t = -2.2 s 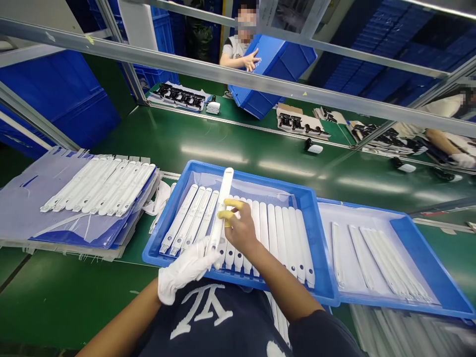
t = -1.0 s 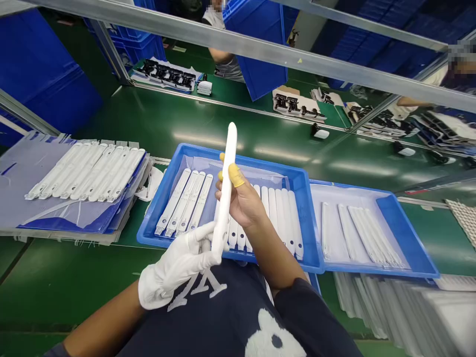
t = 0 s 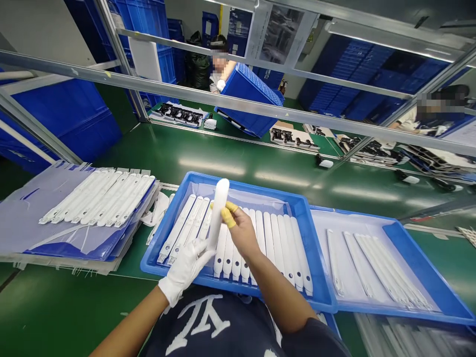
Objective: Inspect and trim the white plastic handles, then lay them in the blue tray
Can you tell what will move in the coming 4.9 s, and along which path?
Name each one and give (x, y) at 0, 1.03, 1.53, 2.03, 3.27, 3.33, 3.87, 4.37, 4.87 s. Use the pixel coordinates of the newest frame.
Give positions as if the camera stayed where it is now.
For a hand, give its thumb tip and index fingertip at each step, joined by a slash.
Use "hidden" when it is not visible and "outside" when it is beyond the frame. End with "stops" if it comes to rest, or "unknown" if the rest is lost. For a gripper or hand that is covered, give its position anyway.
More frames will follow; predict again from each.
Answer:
white plastic handle: (216, 218) (209, 231) stops
white plastic handle: (220, 248) (229, 220) (233, 235) (230, 223) (231, 224) (229, 222) (216, 234) stops
white plastic handle: (228, 249) (228, 249) (228, 249) (228, 249) (228, 249) (228, 249) (228, 249) (233, 233) (248, 229)
left hand: (215, 248)/(218, 245) (227, 266)/(221, 283) (231, 297)/(230, 301) (233, 291)/(233, 278) (224, 254)/(227, 245) (222, 253)/(224, 237) (219, 252)/(218, 246) (227, 253)/(228, 257) (232, 293)/(238, 291)
right hand: (221, 212)/(210, 206) (228, 226)/(216, 227) (242, 223)/(206, 233) (231, 196)/(222, 197) (228, 226)/(222, 219) (223, 216)/(215, 211) (228, 245)/(220, 246) (233, 239)/(225, 242) (247, 228)/(210, 231)

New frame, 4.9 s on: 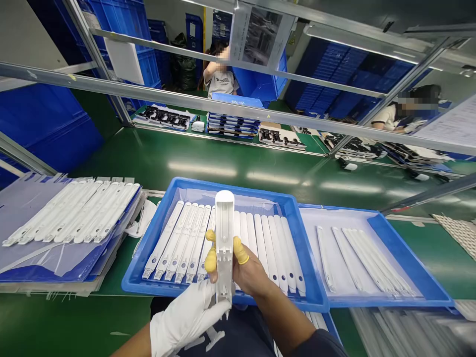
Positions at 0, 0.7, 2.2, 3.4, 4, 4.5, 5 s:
white plastic handle: (225, 253) (226, 233) (223, 225) hidden (214, 231) stops
white plastic handle: hidden hidden hidden (229, 239) (224, 241) (221, 257) (225, 258)
left hand: (227, 298)/(233, 295) (225, 297)/(229, 265) (229, 273)/(226, 280) unknown
right hand: (237, 233)/(200, 237) (227, 195)/(215, 190) (229, 213)/(219, 197) (220, 229)/(224, 220) (236, 222)/(210, 222) (230, 232)/(206, 248) (234, 233)/(205, 244)

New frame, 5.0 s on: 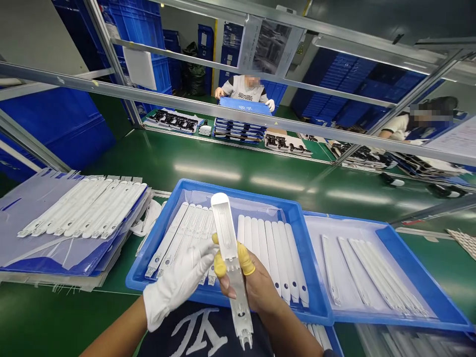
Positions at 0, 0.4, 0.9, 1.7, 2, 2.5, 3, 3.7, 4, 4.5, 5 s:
white plastic handle: (232, 268) (235, 226) (226, 227) (223, 236) (233, 237) (226, 243) stops
white plastic handle: (242, 236) (242, 236) (242, 236) (242, 236) (242, 236) (242, 236) (246, 242) (255, 262) (263, 259) (250, 236) (245, 238)
left hand: (217, 259)/(229, 250) (225, 302)/(225, 260) (220, 273)/(235, 277) (222, 252)/(226, 240) (223, 262)/(227, 245) (224, 274)/(230, 257) (232, 265)/(231, 256) (241, 324)/(246, 316) (241, 329)/(235, 319) (225, 273)/(241, 291) (234, 262)/(239, 247)
right hand: (241, 242)/(211, 252) (234, 193)/(227, 188) (230, 192)/(228, 182) (221, 241)/(224, 231) (227, 214)/(229, 210) (230, 240)/(233, 228) (241, 228)/(242, 219) (249, 234)/(225, 222) (243, 205)/(234, 198) (240, 193)/(240, 181) (243, 247)/(232, 235)

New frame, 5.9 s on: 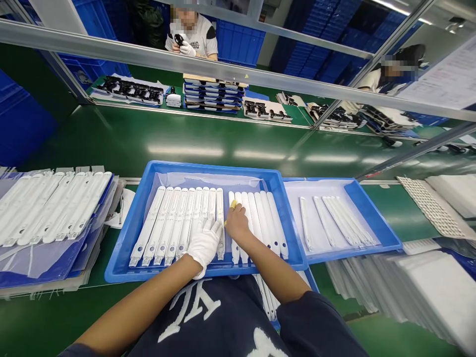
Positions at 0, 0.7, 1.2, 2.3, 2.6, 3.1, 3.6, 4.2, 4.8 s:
white plastic handle: (234, 228) (223, 230) (227, 216) (225, 215) (231, 218) (230, 223) (230, 215) stops
white plastic handle: (242, 243) (242, 243) (242, 243) (242, 243) (242, 243) (242, 243) (240, 209) (218, 241) hidden
left hand: (217, 237)/(225, 226) (230, 280)/(235, 284) (233, 294)/(240, 266) (224, 238)/(229, 224) (228, 238)/(231, 220) (230, 245)/(234, 232) (237, 248)/(237, 251) (233, 283)/(238, 276) (227, 260)/(229, 269)
right hand: (224, 215)/(228, 206) (237, 212)/(203, 208) (225, 179)/(213, 171) (223, 225)/(212, 214) (224, 203)/(225, 194) (232, 217)/(234, 207) (239, 204)/(240, 187) (233, 213)/(206, 207) (225, 172)/(225, 157)

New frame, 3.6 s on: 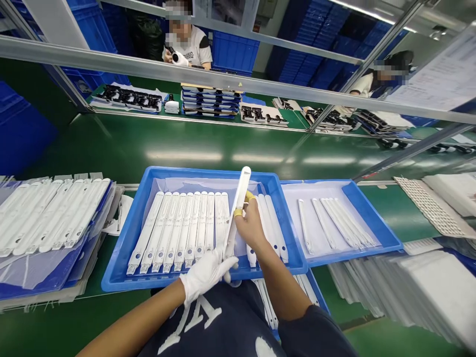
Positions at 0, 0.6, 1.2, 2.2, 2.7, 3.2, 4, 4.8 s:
white plastic handle: (237, 213) (216, 238) (218, 220) (229, 222) (233, 217) (237, 226) hidden hidden
white plastic handle: (251, 254) (251, 254) (251, 254) (251, 254) (251, 254) (251, 254) (242, 220) (238, 232)
left hand: (235, 253)/(235, 256) (232, 289)/(236, 282) (225, 266)/(227, 275) (233, 284)/(224, 235) (231, 252)/(235, 233) (238, 253)/(243, 236) (240, 260)/(241, 273) unknown
right hand: (236, 208)/(237, 191) (229, 218)/(203, 212) (221, 177)/(221, 163) (229, 175)/(220, 171) (244, 215)/(222, 208) (227, 210)/(231, 205) (242, 212)/(238, 193) (239, 195)/(224, 192)

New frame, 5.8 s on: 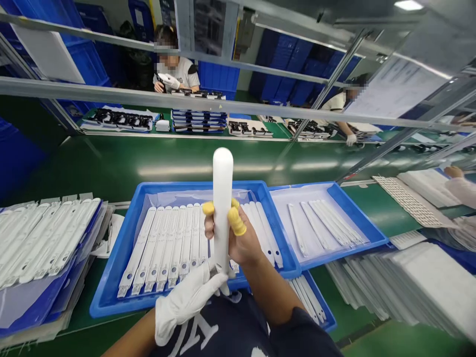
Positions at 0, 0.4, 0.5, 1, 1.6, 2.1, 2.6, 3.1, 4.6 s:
white plastic handle: (222, 218) (224, 225) (228, 225) (239, 228) (239, 236) (229, 227) hidden hidden hidden
white plastic handle: (250, 220) (250, 220) (250, 220) (250, 220) (250, 220) (242, 232) (226, 216) (227, 241) hidden
left hand: (227, 270)/(232, 277) (232, 268)/(236, 276) (233, 275)/(237, 290) (236, 291)/(240, 310) (241, 264)/(246, 252) (241, 254)/(242, 243) (235, 284)/(234, 299) (230, 313)/(236, 303) (231, 296)/(232, 291)
right hand: (230, 204)/(212, 204) (217, 228)/(206, 210) (215, 229)/(211, 202) (218, 226)/(218, 195) (229, 231)/(232, 224) (243, 224)/(245, 219) (231, 218)/(215, 212) (233, 224)/(209, 218) (234, 220)/(220, 215)

